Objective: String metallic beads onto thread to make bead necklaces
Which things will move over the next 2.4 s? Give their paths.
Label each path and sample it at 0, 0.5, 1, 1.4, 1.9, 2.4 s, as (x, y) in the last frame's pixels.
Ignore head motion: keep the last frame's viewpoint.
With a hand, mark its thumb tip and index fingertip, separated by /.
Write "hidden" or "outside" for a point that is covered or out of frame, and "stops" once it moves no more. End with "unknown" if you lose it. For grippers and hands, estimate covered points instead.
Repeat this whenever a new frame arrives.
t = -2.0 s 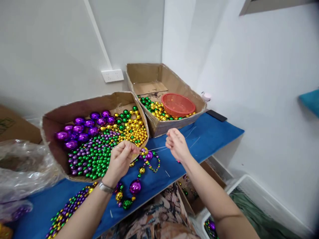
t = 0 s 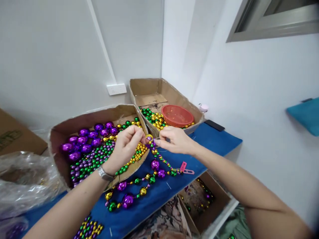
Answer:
purple, green and gold bead necklace: (146, 174) (147, 173) (145, 177) (144, 175) (145, 178) (187, 170)
left hand: (145, 131)/(144, 139) (148, 131)/(146, 138) (148, 138)/(146, 144) (155, 143)/(152, 151) (152, 138)/(149, 144) (191, 147)/(185, 148)
right hand: (155, 142)/(165, 144) (160, 148)/(161, 152) (157, 155)/(156, 152) (157, 145)/(156, 145) (160, 160)/(163, 142) (214, 175)/(215, 167)

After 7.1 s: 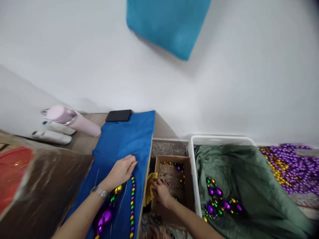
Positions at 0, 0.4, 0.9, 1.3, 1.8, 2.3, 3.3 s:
left hand: (137, 162)/(134, 168) outside unknown

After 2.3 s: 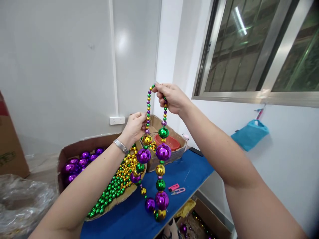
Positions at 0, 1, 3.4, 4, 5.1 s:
purple, green and gold bead necklace: (154, 159) (156, 155) (159, 144) (150, 179) (148, 184)
left hand: (151, 112)/(144, 119) (156, 116)/(153, 118) (159, 119)/(154, 122) (148, 157)/(146, 164) (144, 180)/(143, 185)
right hand: (154, 81)/(154, 91) (160, 87)/(159, 99) (167, 106)/(164, 111) (144, 225)/(144, 222) (158, 174)/(158, 178)

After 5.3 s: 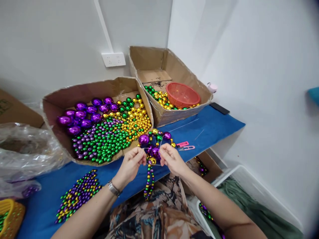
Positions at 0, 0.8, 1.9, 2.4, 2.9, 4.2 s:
left hand: (147, 151)/(145, 158) (147, 153)/(150, 152) (145, 151)/(145, 153) (120, 138)/(117, 143) (130, 148)/(130, 152) (143, 146)/(144, 151)
right hand: (161, 149)/(162, 153) (153, 148)/(154, 151) (152, 147)/(154, 151) (171, 138)/(170, 144) (163, 147)/(164, 153) (145, 156)/(144, 150)

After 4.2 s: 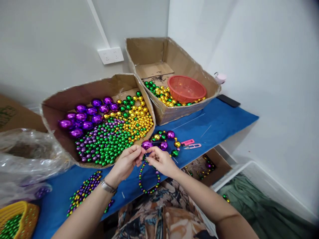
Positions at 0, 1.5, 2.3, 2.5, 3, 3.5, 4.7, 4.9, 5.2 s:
purple, green and gold bead necklace: (157, 153) (157, 155) (156, 157) (155, 158) (156, 162) (159, 158) (155, 158) (156, 157) (160, 157)
pale pink thread snips: (193, 146) (193, 146) (193, 146) (193, 146) (193, 146) hidden hidden (170, 150) (188, 151)
left hand: (143, 149)/(144, 154) (139, 146)/(136, 154) (144, 148)/(149, 148) (142, 158)/(144, 156) (159, 163)/(162, 158) (149, 158)/(148, 151) (158, 165)/(159, 150) (155, 163)/(155, 147) (154, 163)/(152, 147)
right hand: (147, 158)/(145, 153) (173, 150)/(176, 155) (152, 148)/(157, 156) (153, 145)/(153, 151) (149, 128)/(148, 136) (182, 137)/(181, 138) (160, 157)/(158, 160) (174, 152)/(170, 150) (189, 152)/(188, 148)

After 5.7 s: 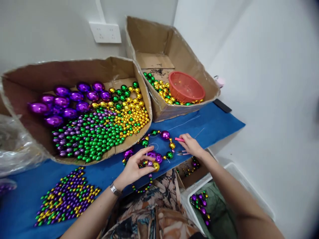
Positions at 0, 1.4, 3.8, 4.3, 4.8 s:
purple, green and gold bead necklace: (151, 156) (146, 157) (223, 211) (199, 212) (199, 212)
bright pink lighter: (179, 139) (166, 143) (187, 147) stops
long white thread: (182, 124) (182, 124) (182, 124) (182, 124) (159, 136)
left hand: (154, 168)/(153, 148) (151, 159)/(147, 139) (129, 175)/(139, 185) (131, 232)/outside unknown
right hand: (178, 142)/(178, 140) (167, 145)/(164, 142) (212, 217)/(217, 228) (157, 190)/(146, 182) (158, 145)/(158, 148)

